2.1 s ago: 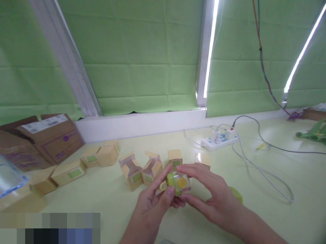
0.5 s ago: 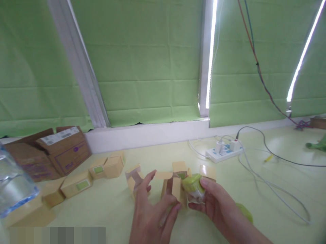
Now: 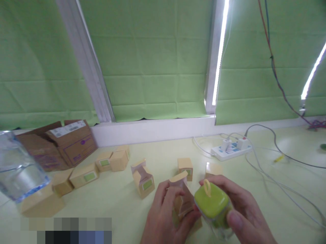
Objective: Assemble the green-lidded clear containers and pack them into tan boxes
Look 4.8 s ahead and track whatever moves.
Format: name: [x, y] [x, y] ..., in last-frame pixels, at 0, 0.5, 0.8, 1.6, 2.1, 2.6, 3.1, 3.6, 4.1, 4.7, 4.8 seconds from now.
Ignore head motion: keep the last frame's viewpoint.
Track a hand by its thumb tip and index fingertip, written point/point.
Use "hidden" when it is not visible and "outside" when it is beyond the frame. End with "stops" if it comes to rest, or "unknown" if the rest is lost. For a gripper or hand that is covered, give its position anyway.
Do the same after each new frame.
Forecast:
assembled green-lidded clear container: [214, 207] [199, 193] [197, 189] [194, 189] [192, 200] hidden hidden hidden hidden hidden hidden
small tan box with green label: [184, 202] [184, 203] [189, 206] [196, 212] [195, 212] [198, 215] [194, 212] [196, 209] [196, 211] stops
left hand: [187, 210]/[187, 199] [192, 206]/[185, 199] [195, 208]/[189, 199] [192, 212]/[187, 200] [188, 203]/[182, 191] [187, 202]/[191, 202] [180, 188]/[172, 183] [187, 196]/[185, 200] [183, 196]/[188, 196] [186, 204]/[189, 211] [187, 206]/[191, 213]
right hand: [225, 219]/[204, 186] [197, 204]/[197, 177] [196, 201]/[198, 175] [199, 193]/[197, 179] [195, 199]/[194, 181] [196, 202]/[191, 194] [195, 207]/[191, 199] [196, 205]/[200, 191] [195, 209]/[194, 189] [198, 208]/[196, 201] [199, 207]/[197, 204]

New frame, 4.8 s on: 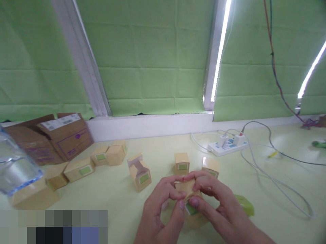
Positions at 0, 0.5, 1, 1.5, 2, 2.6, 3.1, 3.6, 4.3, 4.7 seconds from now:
small tan box with green label: [190, 205] [194, 205] [198, 199] [196, 179] [200, 181] [201, 176] stops
green plastic lid: [245, 205] [245, 205] [245, 205] [245, 205] [245, 205] [245, 205] [245, 205] [240, 203] [174, 193] [163, 191]
small yellow loop: hidden hidden hidden hidden hidden [218, 192] [218, 183] [210, 189] [188, 206] [189, 193]
left hand: [182, 199]/[186, 205] [187, 199]/[191, 194] unknown
right hand: [194, 200]/[192, 197] [194, 196]/[192, 190] [192, 197]/[189, 181] [196, 181]/[192, 179] [201, 180]/[199, 181] [227, 191]/[231, 193] [223, 185]/[217, 186] [247, 222]/[245, 230] [185, 206]/[181, 200] [192, 195]/[189, 192]

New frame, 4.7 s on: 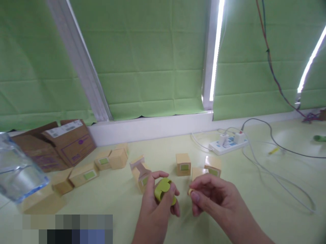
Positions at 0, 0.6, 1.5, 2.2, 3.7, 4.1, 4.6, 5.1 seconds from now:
green plastic lid: [165, 191] [178, 188] [188, 192] [189, 192] [189, 195] [198, 197] stops
left hand: [174, 180]/[166, 179] [181, 184]/[180, 174] [202, 204]/[190, 181] [195, 197]/[191, 179] [199, 207]/[200, 186] [195, 197]/[196, 191] [188, 190]/[188, 204] [185, 190]/[186, 201]
right hand: [193, 194]/[191, 192] [194, 196]/[188, 190] [199, 190]/[195, 192] [199, 193]/[195, 197] [199, 187]/[196, 187] [199, 191]/[196, 192] [193, 196]/[198, 205] [192, 198]/[198, 203]

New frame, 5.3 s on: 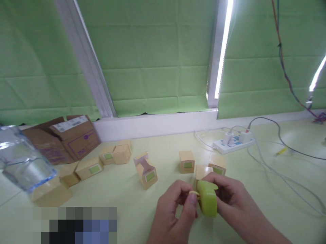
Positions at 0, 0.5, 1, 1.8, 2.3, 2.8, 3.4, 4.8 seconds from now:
green plastic lid: [208, 199] [214, 206] [200, 195] [190, 211] [185, 211] [180, 205] [180, 192] [183, 182]
small yellow loop: [195, 194] [201, 204] [189, 187] hidden hidden hidden hidden hidden
white rounded insert: hidden hidden [171, 198] [185, 184] [181, 182] [203, 178] [192, 192] [193, 185]
left hand: [194, 193]/[197, 207] [192, 201]/[198, 215] [175, 199]/[178, 193] [186, 178]/[189, 176] [183, 177]/[184, 173] [176, 173]/[181, 172] [178, 176]/[186, 182] [192, 184]/[183, 178]
right hand: [198, 197]/[200, 198] [195, 204]/[197, 201] [197, 187]/[196, 191] [189, 200]/[194, 210] [197, 188]/[189, 183] [201, 188]/[197, 169] [190, 207]/[187, 185] [193, 194]/[189, 178]

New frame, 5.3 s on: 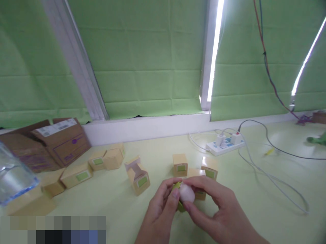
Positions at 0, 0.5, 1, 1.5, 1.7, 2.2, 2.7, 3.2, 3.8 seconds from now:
green plastic lid: [178, 193] [178, 191] [181, 195] [180, 199] [180, 201] [160, 186] [156, 183] [181, 194] [192, 196]
small yellow loop: hidden hidden hidden hidden hidden hidden hidden [168, 192] [182, 196]
white rounded insert: [186, 194] [185, 198] [187, 201] [184, 201] [185, 198] [163, 179] [162, 179] [188, 206] hidden
clear container body with yellow emblem: hidden hidden outside outside outside outside [183, 221] [194, 209] [205, 200]
left hand: [180, 187]/[185, 183] [177, 189]/[187, 182] [180, 191]/[189, 184] [179, 188]/[185, 178] [177, 187]/[184, 177] [162, 178]/[159, 174] [154, 174]/[155, 171] [181, 193]/[181, 182] [193, 204]/[190, 182]
right hand: [188, 202]/[182, 186] [184, 208]/[181, 191] [190, 209]/[183, 195] [188, 211]/[179, 193] [188, 209]/[180, 189] [184, 231]/[186, 225] outside/[170, 201] [188, 197]/[180, 189] [200, 181]/[185, 182]

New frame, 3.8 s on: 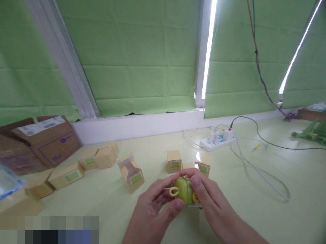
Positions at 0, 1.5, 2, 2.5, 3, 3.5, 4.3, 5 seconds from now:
small tan box with green label: [131, 174] [129, 174] [155, 176] [171, 187] [185, 199] [179, 197] [183, 202] [181, 206]
green plastic lid: [183, 191] [175, 197] [183, 190] [189, 176] [182, 179] [175, 186] hidden hidden
small yellow loop: [174, 192] [167, 192] [177, 180] [188, 166] [179, 172] [175, 183] hidden hidden
clear container body with yellow emblem: [196, 195] [185, 203] [193, 198] [191, 190] [184, 191] hidden hidden hidden
left hand: [185, 199]/[182, 178] [136, 176]/[127, 168] [159, 187]/[154, 173] [175, 198]/[170, 184] [182, 201]/[172, 187] [172, 192]/[163, 177] [166, 186]/[163, 176] [168, 188]/[175, 190]
right hand: [191, 177]/[178, 178] [178, 188]/[169, 182] [187, 215]/[176, 180] [184, 199]/[187, 168] [181, 193]/[182, 169] [184, 189]/[181, 169] [182, 195]/[177, 185] [181, 200]/[179, 180]

